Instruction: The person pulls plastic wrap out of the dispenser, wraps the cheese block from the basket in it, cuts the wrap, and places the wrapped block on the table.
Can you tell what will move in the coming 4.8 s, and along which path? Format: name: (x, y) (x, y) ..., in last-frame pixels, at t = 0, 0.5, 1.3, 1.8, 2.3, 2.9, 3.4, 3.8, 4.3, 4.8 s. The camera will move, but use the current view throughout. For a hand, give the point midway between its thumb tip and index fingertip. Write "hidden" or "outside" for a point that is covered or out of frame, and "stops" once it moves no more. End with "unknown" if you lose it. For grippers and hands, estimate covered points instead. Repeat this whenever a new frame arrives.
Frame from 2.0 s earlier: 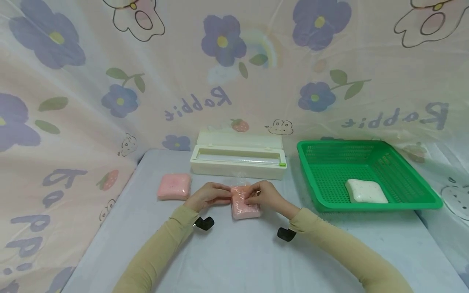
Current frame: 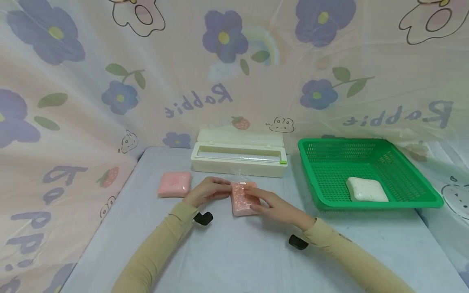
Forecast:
left hand: (233, 188) (233, 186) (236, 221) (226, 178) (227, 188) (229, 189) (232, 188) stops
right hand: (250, 200) (264, 214) (263, 188) (268, 202) (264, 188) (262, 196) (253, 223) (249, 225) (248, 213) (247, 199)

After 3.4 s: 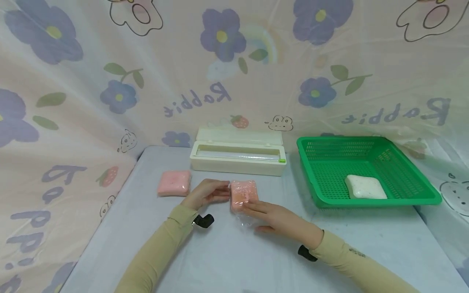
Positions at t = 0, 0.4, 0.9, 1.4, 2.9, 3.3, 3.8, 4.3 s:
left hand: (231, 187) (233, 188) (233, 188) (233, 187) (234, 187) (233, 187) (234, 185) (227, 177)
right hand: (252, 221) (248, 223) (247, 211) (246, 198) (240, 208) (242, 205) (244, 199) (248, 189)

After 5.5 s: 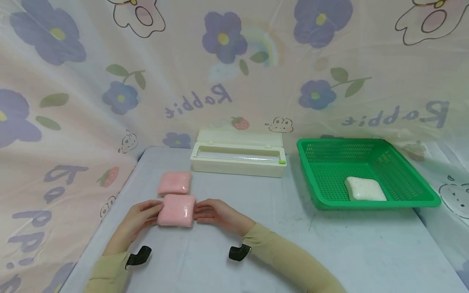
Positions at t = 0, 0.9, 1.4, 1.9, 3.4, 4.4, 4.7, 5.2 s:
left hand: (164, 206) (151, 190) (192, 154) (204, 149) (207, 150) (204, 145) (202, 142) (201, 137)
right hand: (199, 207) (207, 199) (258, 157) (277, 148) (272, 155) (275, 151) (276, 149) (279, 145)

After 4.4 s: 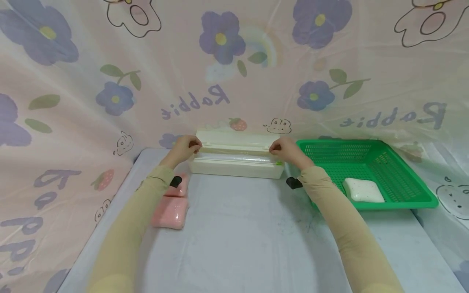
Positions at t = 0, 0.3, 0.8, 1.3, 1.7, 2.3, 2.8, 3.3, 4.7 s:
clear plastic wrap sheet: (237, 155) (236, 154) (237, 151) (237, 148) (237, 146) (238, 141) (238, 138) (238, 137) (228, 195)
left hand: (201, 146) (200, 144) (199, 138) (197, 132) (194, 128) (190, 118) (186, 111) (181, 108) (156, 204)
right hand: (273, 152) (275, 151) (278, 147) (282, 141) (285, 137) (290, 129) (296, 123) (302, 119) (282, 246)

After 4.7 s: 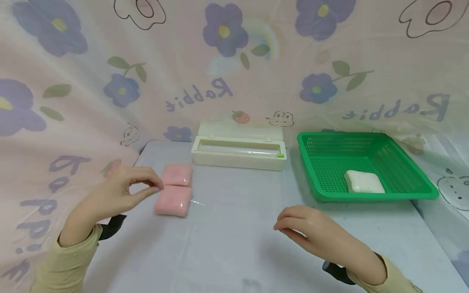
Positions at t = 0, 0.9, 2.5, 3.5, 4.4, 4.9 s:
white cheese block: (364, 182) (364, 182) (364, 182) (360, 178) (335, 142) (270, 163)
clear plastic wrap sheet: (229, 186) (236, 203) stops
left hand: (160, 192) (189, 246) (186, 232) stops
right hand: (281, 233) (280, 261) (373, 161) (377, 171) (359, 134) (289, 154)

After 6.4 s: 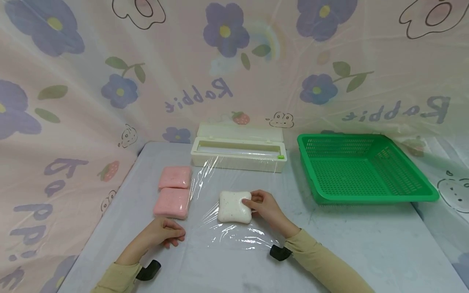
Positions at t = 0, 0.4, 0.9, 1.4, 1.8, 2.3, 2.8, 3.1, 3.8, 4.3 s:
clear plastic wrap sheet: (235, 205) (235, 205) (235, 205) (235, 205) (235, 204) (235, 198) (235, 192) stops
left hand: (185, 236) (185, 236) (185, 237) (185, 243) (185, 243) (184, 230) (187, 211) (189, 197) (198, 201) (197, 204)
right hand: (247, 200) (252, 200) (273, 223) (279, 247) (279, 246) (281, 228) (281, 213) (280, 206) stops

